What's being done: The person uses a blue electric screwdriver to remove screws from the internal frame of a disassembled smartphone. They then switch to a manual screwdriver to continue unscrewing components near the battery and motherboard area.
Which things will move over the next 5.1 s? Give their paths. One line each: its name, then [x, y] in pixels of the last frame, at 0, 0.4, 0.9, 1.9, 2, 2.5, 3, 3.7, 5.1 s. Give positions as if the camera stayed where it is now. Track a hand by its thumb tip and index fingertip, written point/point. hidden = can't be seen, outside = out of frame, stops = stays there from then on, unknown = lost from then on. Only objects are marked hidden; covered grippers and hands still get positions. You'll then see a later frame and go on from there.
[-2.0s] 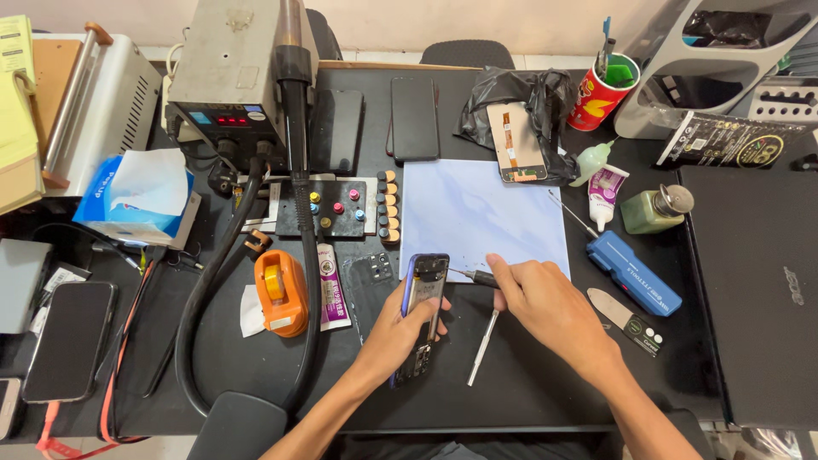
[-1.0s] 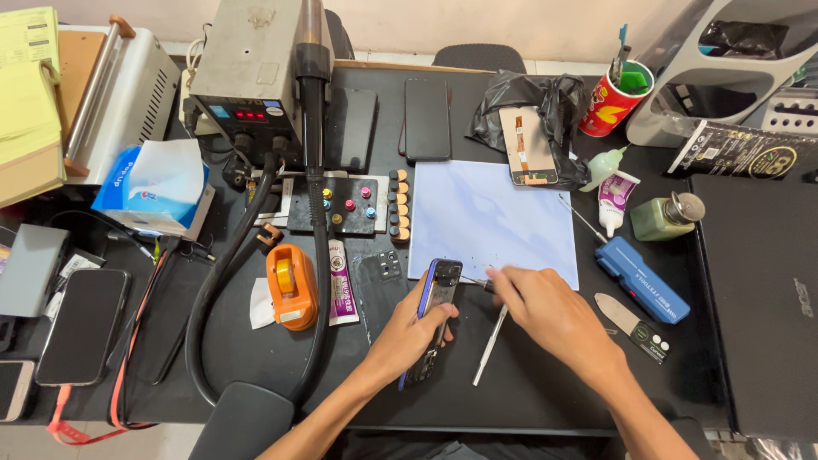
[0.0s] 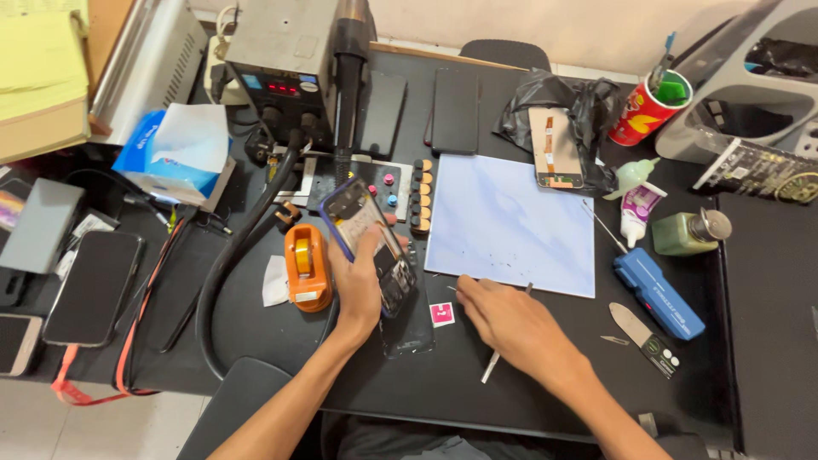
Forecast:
opened blue-edged smartphone: [371, 245] [357, 244] [438, 301] [454, 314] stops
black precision screwdriver: [459, 291] [490, 286] [534, 280] [540, 278] [542, 280] [539, 286] [537, 290] [537, 292] [531, 284]
left hand: [372, 231]/[379, 217] [357, 229]/[361, 210] [449, 284]/[463, 275] [468, 300]/[478, 287] [470, 299]/[478, 284] [472, 309]/[481, 276] stops
right hand: [460, 301]/[465, 294] [435, 301]/[441, 291] [521, 291]/[529, 263] [526, 289]/[529, 269] [526, 285]/[530, 274] [527, 289]/[549, 273] [521, 293]/[545, 270] [516, 295]/[542, 289] [525, 277]/[526, 293]

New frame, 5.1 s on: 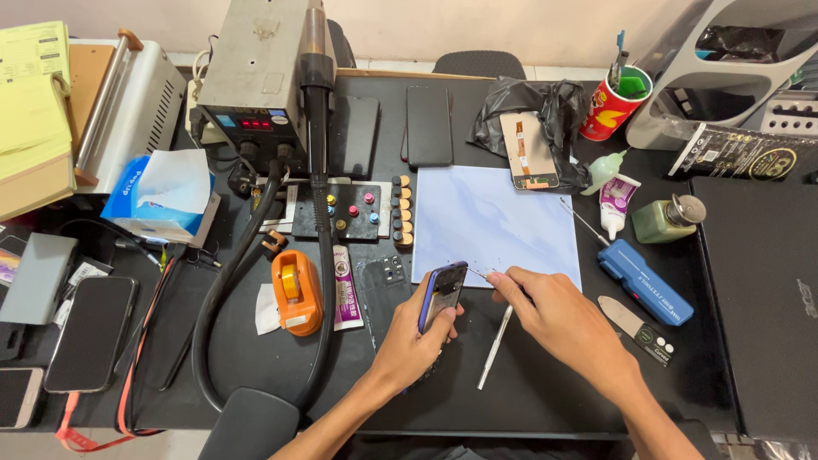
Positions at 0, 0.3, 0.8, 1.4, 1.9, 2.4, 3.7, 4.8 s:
right hand: [496, 278]/[502, 294] [487, 287]/[505, 290] [486, 290]/[507, 288] [493, 284]/[509, 292] [487, 293]/[501, 277] [488, 291]/[502, 277] [495, 271]/[495, 284] [486, 302]/[504, 267]

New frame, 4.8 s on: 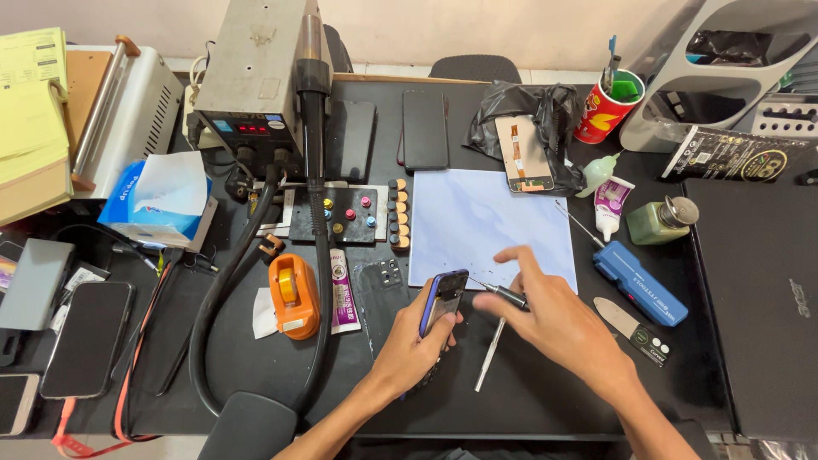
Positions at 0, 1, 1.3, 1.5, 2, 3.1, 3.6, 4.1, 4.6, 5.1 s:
opened blue-edged smartphone: [437, 327] [441, 333] [441, 334] [440, 334] [440, 335] [440, 337] [441, 337] [438, 339] [469, 399] [461, 397]
black precision screwdriver: [509, 296] [503, 282] [503, 281] [501, 284] [500, 286] [493, 290] [496, 285] [516, 268] [436, 267] [417, 270]
left hand: [452, 316]/[457, 285] [457, 321]/[466, 294] [456, 321]/[467, 294] [455, 320]/[467, 295] [458, 322]/[467, 296] [460, 322]/[468, 307] [459, 321]/[468, 308] [453, 319]/[463, 305] [488, 418]/[495, 408] [481, 416]/[493, 399]
right hand: [485, 305]/[503, 269] [482, 294]/[486, 276] [481, 292]/[487, 276] [481, 295]/[482, 278] [479, 294]/[483, 280] [480, 299]/[486, 284] [481, 301]/[489, 284] [495, 282]/[502, 272] [424, 282]/[425, 274] [405, 285]/[400, 264]

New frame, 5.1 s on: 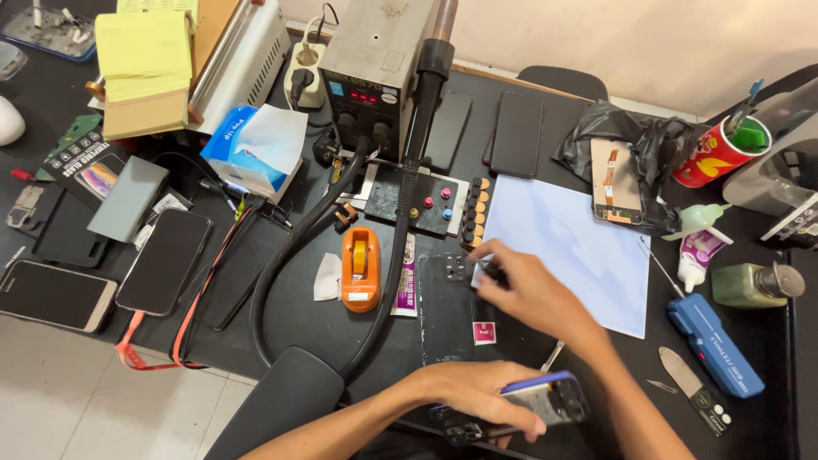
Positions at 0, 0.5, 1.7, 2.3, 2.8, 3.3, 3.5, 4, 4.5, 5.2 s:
opened blue-edged smartphone: [514, 406] [498, 339] stops
black precision screwdriver: [493, 271] [612, 305] [578, 319] [580, 316] [568, 313] [580, 312] [579, 312] [584, 319] [585, 321] [574, 323]
left hand: [534, 430]/[545, 417] [517, 312]/[532, 322] [522, 319]/[534, 324] [525, 320]/[533, 324] [525, 319]/[527, 322] stops
right hand: [478, 283]/[476, 260] [591, 309]/[595, 282] [561, 329]/[559, 299] [559, 321]/[564, 300] [572, 300]/[571, 322] [573, 305]/[582, 322] [575, 303]/[583, 321] [565, 310]/[575, 325] [565, 311]/[575, 324] [554, 315]/[574, 326]

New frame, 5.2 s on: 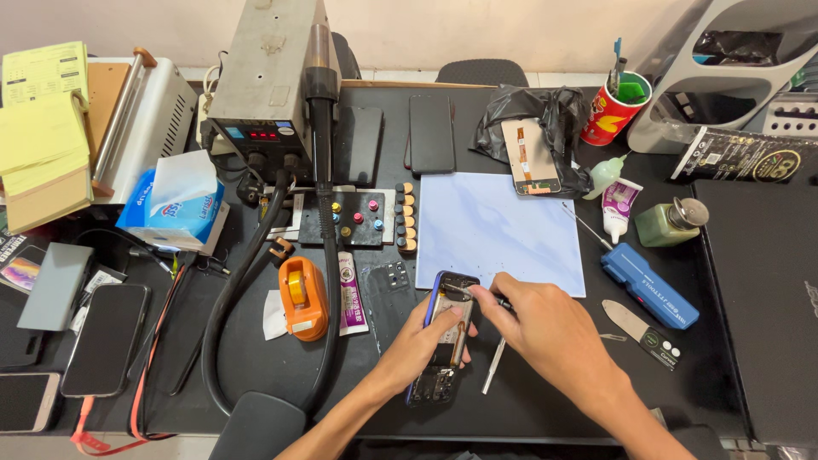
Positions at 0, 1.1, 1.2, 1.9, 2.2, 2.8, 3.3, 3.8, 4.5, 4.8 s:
black precision screwdriver: [497, 300] [478, 305] [475, 307] [479, 306] [478, 306] [486, 307] [485, 305] [487, 306] [491, 306] [465, 296]
right hand: [475, 298]/[500, 303] [463, 314]/[489, 304] [459, 315]/[488, 308] [462, 314]/[490, 304] [461, 313]/[491, 306] [465, 308]/[494, 306] [476, 313]/[493, 290] [461, 315]/[487, 278] [472, 306]/[489, 297] [473, 297]/[487, 307]

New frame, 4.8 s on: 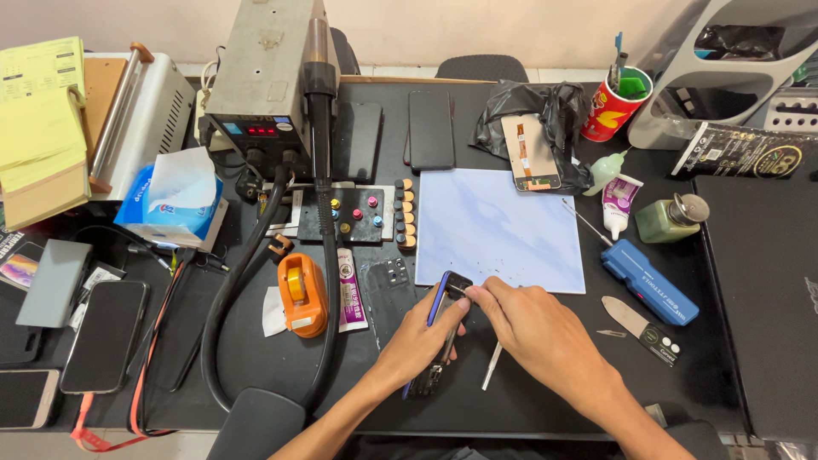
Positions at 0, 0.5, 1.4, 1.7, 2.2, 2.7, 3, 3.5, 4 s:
opened blue-edged smartphone: [438, 332] [440, 338] [441, 336] [443, 336] [439, 333] [369, 295] [341, 284] [376, 298] [428, 326]
black precision screwdriver: [465, 293] [489, 304] [493, 294] [498, 300] [501, 300] [460, 288] [464, 285] [472, 279] [510, 285]
left hand: [465, 305]/[467, 296] [466, 305]/[473, 304] [466, 325]/[470, 297] [465, 326]/[470, 298] [461, 319]/[463, 300] [365, 276]/[374, 260] [340, 269]/[348, 251] [376, 274]/[394, 264] [438, 309]/[457, 304]
right hand: [473, 294]/[487, 303] [471, 300]/[492, 298] [476, 297]/[489, 296] [475, 304]/[495, 307] [479, 308]/[496, 281] [459, 291]/[467, 287] [420, 311]/[425, 305] [472, 295]/[463, 271] [489, 298]/[495, 266]

